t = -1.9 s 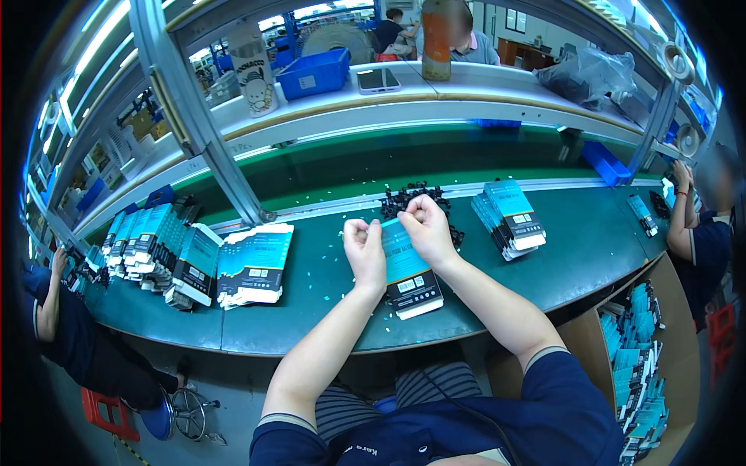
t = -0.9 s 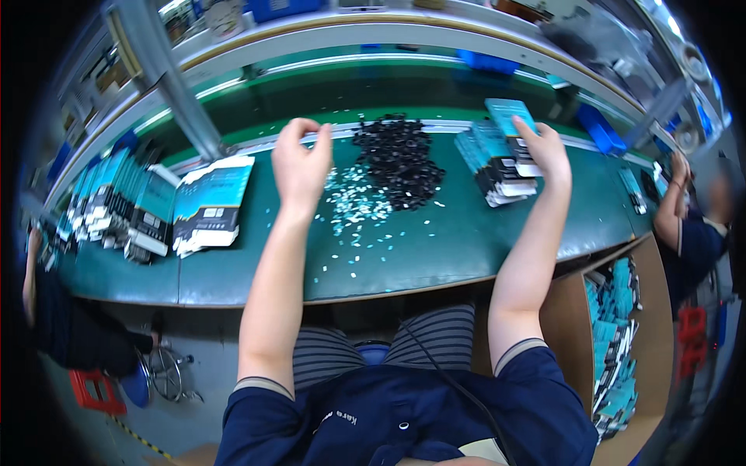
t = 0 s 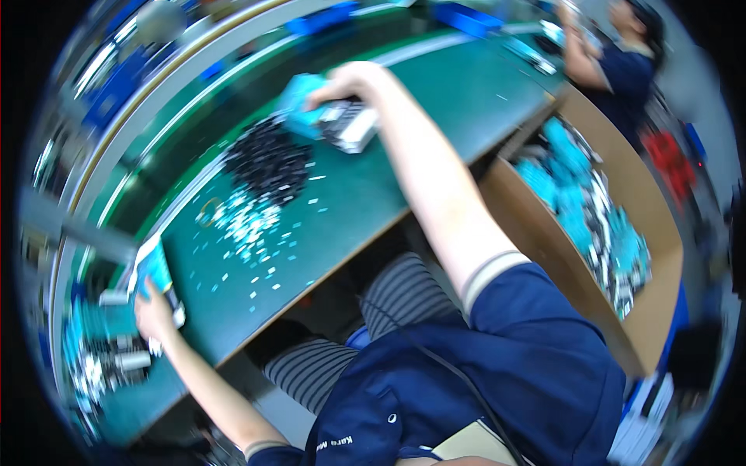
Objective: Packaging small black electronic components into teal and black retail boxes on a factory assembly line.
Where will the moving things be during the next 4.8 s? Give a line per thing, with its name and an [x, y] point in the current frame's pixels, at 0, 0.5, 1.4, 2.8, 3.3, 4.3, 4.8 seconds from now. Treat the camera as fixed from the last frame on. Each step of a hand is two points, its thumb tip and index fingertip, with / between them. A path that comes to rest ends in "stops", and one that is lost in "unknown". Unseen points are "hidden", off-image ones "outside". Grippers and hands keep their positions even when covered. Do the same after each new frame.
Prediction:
teal and black retail box: [330, 110] [386, 78] hidden hidden hidden hidden hidden
stack of folded teal and black boxes: [329, 115] [395, 85] hidden hidden hidden hidden hidden
teal and black retail box: [160, 281] [160, 281] [160, 281] [205, 252] [205, 244] [240, 221] [254, 218]
small black plastic piece: hidden hidden hidden [291, 106] [292, 107] [258, 141] [235, 168]
left hand: [149, 277]/[139, 295] [148, 268]/[136, 283] [153, 269]/[138, 278] [226, 239]/[182, 230] [226, 232]/[180, 214] [218, 190]/[222, 183] [234, 193]/[235, 182]
right hand: [308, 114]/[333, 114] [349, 83]/[360, 79] [540, 119]/[551, 103] [293, 112]/[287, 104] [291, 110]/[285, 106] [230, 162]/[228, 155] [237, 167]/[228, 158]

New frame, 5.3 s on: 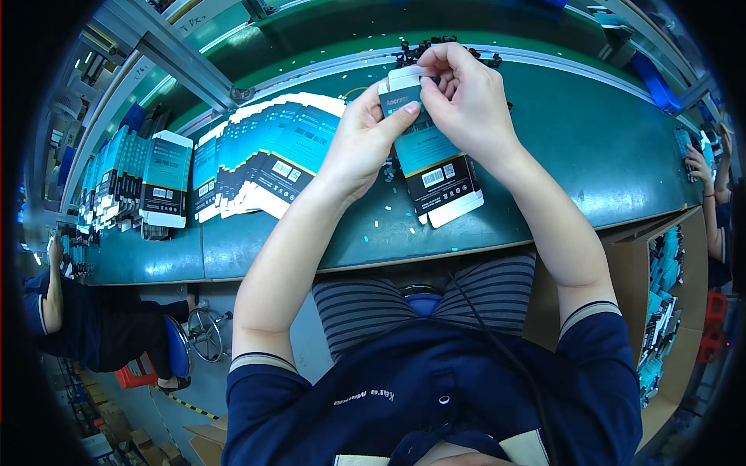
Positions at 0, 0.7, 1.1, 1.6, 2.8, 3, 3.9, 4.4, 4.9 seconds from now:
teal and black retail box: [432, 148] [439, 159] [446, 164] [424, 123] [393, 109] [400, 121] [420, 142] [421, 150] [552, 77]
teal and black retail box: [294, 156] [294, 156] [294, 156] [294, 156] [294, 156] [294, 156] [294, 156] [294, 156] [321, 149]
left hand: [419, 105]/[418, 84] [398, 87]/[411, 81] [407, 105]/[405, 103] [431, 102]/[449, 107] [340, 58]/[380, 62] [358, 67]/[367, 62] [381, 76]/[383, 69] [389, 75]/[371, 90] [366, 120]/[318, 92]
right hand: [427, 83]/[425, 64] [423, 80]/[406, 68] [416, 97]/[404, 82] [455, 50]/[436, 37] [409, 75]/[414, 69] [412, 74]/[419, 46] [431, 65]/[423, 58] [414, 68]/[430, 74] [558, 47]/[560, 45]

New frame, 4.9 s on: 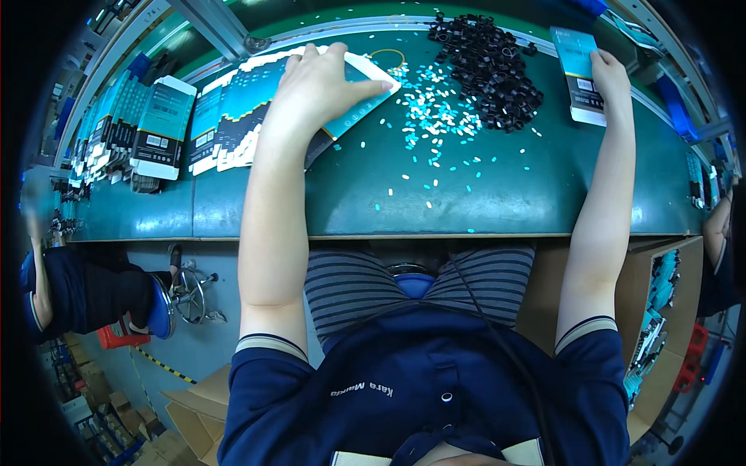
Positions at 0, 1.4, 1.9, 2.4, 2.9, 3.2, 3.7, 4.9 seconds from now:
teal and black retail box: [580, 77] [578, 106] stops
teal and black retail box: [336, 107] [418, 91] [457, 114] [457, 125] [475, 125] [469, 130] [466, 142] [452, 127]
small black plastic piece: hidden [467, 26] [459, 38] [462, 51] [475, 51] hidden hidden hidden
left hand: [389, 82]/[340, 49] [388, 24]/[391, 19] [449, 59]/[454, 54] [452, 69]/[461, 52] [463, 67]/[474, 43] [430, 37]/[453, 40] [448, 59]/[451, 59] [473, 68]/[480, 80]
right hand: [592, 50]/[593, 48] [480, 24]/[477, 12] [459, 40]/[464, 16] [461, 47]/[465, 35] [468, 45]/[471, 25] [465, 35]/[456, 20] [455, 51]/[449, 35] [493, 10]/outside

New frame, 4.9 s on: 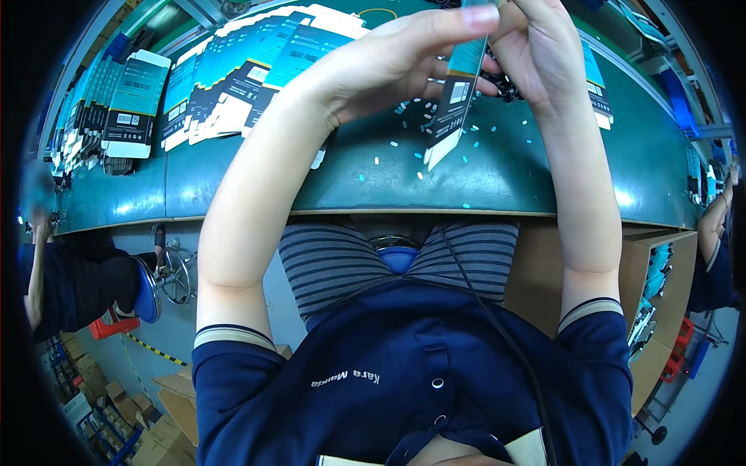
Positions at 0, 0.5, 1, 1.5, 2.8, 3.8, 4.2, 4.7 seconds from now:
teal and black retail box: [459, 82] [410, 28] [420, 30] [485, 60] [452, 52] [609, 99] stops
teal and black retail box: [297, 68] [297, 68] [297, 68] [297, 68] [297, 68] [316, 70] [332, 50] [491, 72]
small black plastic piece: hidden hidden hidden hidden hidden [459, 52] [471, 37] [480, 23]
left hand: [484, 23]/[486, 42] outside outside outside outside [317, 22]/outside outside [476, 1]/outside
right hand: outside outside [441, 1]/[428, 10] outside outside [472, 58]/[462, 41] [483, 44]/[484, 34] outside

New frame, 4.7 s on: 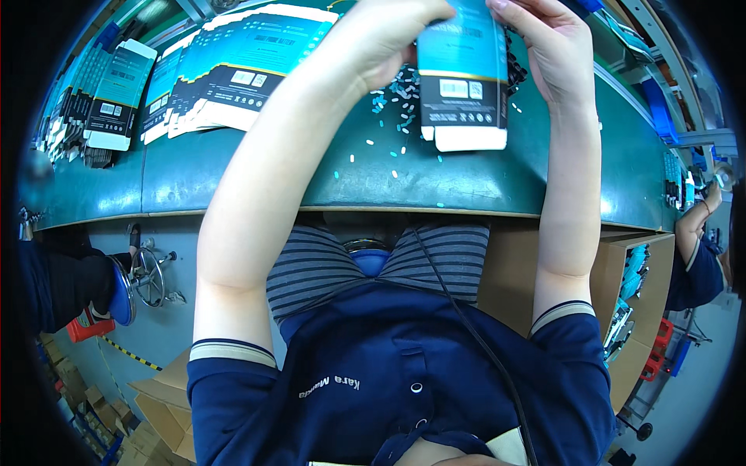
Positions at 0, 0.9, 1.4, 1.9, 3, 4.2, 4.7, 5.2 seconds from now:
teal and black retail box: [463, 72] [465, 76] [470, 76] [469, 81] [467, 90] [487, 97] [500, 112] [491, 106]
small black plastic piece: [457, 28] [476, 3] [479, 5] [475, 8] hidden hidden hidden hidden
left hand: [454, 6]/outside [469, 21]/[486, 8] [469, 26]/[487, 10] [474, 28]/[494, 7] [477, 36]/[497, 13] [461, 19]/[466, 21] [450, 38]/[444, 42] [447, 39]/[430, 38]
right hand: outside [480, 4]/outside [480, 3]/outside [478, 6]/[499, 5] [483, 10]/[509, 14] [474, 21]/[470, 8] [464, 38]/[455, 24] [467, 28]/[461, 15]

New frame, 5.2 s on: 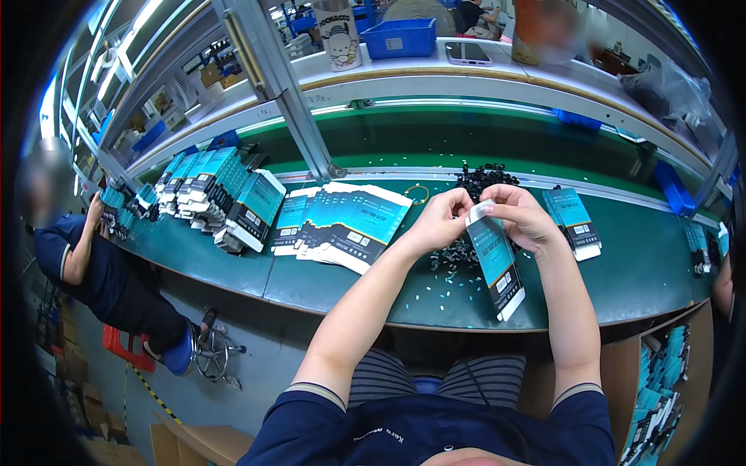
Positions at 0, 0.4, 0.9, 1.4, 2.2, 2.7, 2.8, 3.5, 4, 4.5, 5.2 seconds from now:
teal and black retail box: [495, 260] [499, 249] [499, 255] [500, 256] [482, 225] [444, 186] [451, 188] [451, 197] [460, 185] [474, 207] [475, 232]
left hand: [479, 216]/[470, 216] [484, 201]/[487, 207] [487, 204]/[481, 216] [486, 205]/[480, 216] [492, 201]/[507, 223] [430, 161]/[464, 168] [434, 161]/[466, 169] [416, 158]/[457, 157] [436, 160]/[464, 173] [464, 182]/[449, 160] [456, 179]/[459, 184]
right hand: [485, 211]/[484, 200] [497, 197]/[495, 187] [490, 205]/[487, 195] [493, 202]/[491, 194] [512, 177]/[510, 169] [486, 189]/[480, 208] [481, 194]/[478, 221] [481, 191]/[464, 209] [481, 191]/[468, 207] [491, 183]/[497, 163] [492, 180]/[484, 181]

